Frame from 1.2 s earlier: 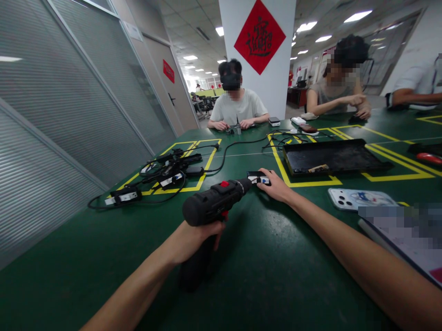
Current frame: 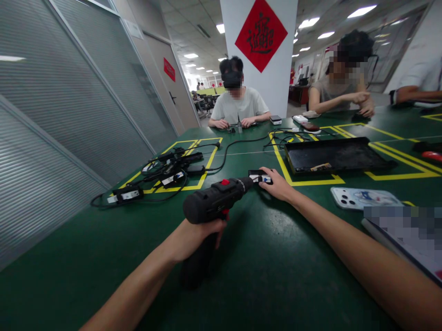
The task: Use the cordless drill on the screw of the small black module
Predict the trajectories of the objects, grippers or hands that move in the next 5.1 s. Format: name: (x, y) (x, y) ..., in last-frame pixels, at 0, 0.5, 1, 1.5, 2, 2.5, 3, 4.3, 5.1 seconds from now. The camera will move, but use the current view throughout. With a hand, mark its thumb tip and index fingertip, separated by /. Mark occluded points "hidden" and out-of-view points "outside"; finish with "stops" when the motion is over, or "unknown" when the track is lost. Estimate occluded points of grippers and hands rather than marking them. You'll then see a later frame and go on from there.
left hand: (227, 225)/(230, 220) (226, 224)/(230, 220) (227, 224)/(229, 221) (226, 225)/(230, 223) (227, 224)/(231, 220) (226, 224)/(228, 221) (225, 224)/(230, 218) (226, 223)/(229, 219) (226, 224)/(224, 239)

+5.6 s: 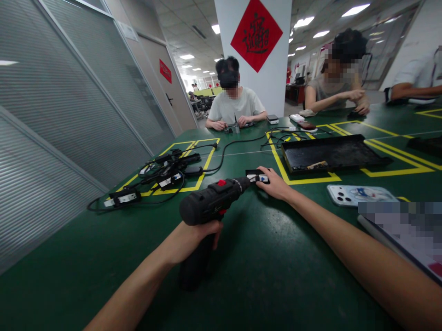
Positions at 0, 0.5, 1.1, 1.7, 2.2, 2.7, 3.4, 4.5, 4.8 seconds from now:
left hand: (223, 224)/(220, 239) (223, 225)/(229, 213) (223, 225)/(227, 219) (224, 226)/(227, 220) (224, 226)/(227, 224) (225, 226)/(226, 227) (226, 224)/(224, 236) (226, 224)/(229, 225) (225, 224)/(227, 224)

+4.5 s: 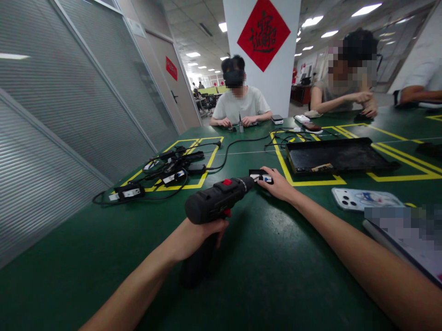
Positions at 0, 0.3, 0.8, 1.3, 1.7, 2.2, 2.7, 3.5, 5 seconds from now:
left hand: (228, 223)/(231, 224) (228, 222)/(230, 223) (229, 223)/(225, 235) (231, 223)/(229, 230) (233, 225)/(233, 223) (230, 226)/(230, 224) (229, 226)/(230, 221) (229, 227)/(231, 222) (229, 225)/(231, 225)

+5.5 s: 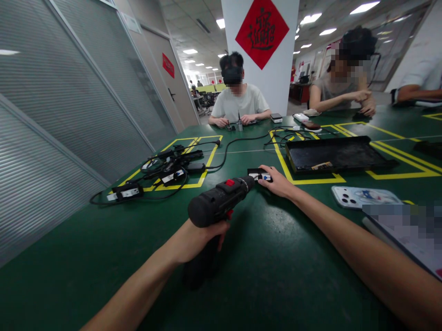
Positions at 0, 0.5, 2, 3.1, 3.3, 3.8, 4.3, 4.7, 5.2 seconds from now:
left hand: (230, 225)/(231, 225) (230, 225)/(231, 225) (230, 223)/(231, 222) (230, 222)/(232, 226) (230, 222)/(233, 218) (230, 222)/(233, 218) (231, 221)/(233, 216) (230, 221)/(232, 216) (230, 222)/(231, 223)

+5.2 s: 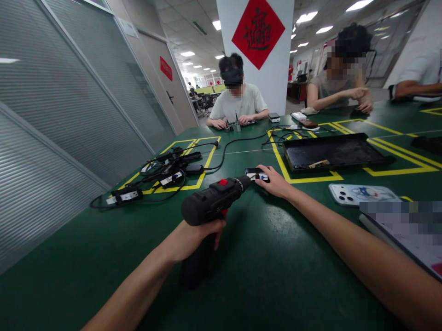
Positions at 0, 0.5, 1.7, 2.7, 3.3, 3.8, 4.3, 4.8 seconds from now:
left hand: (227, 222)/(228, 223) (227, 222)/(223, 237) (226, 220)/(227, 221) (225, 220)/(227, 218) (225, 219)/(228, 215) (228, 224)/(230, 218) stops

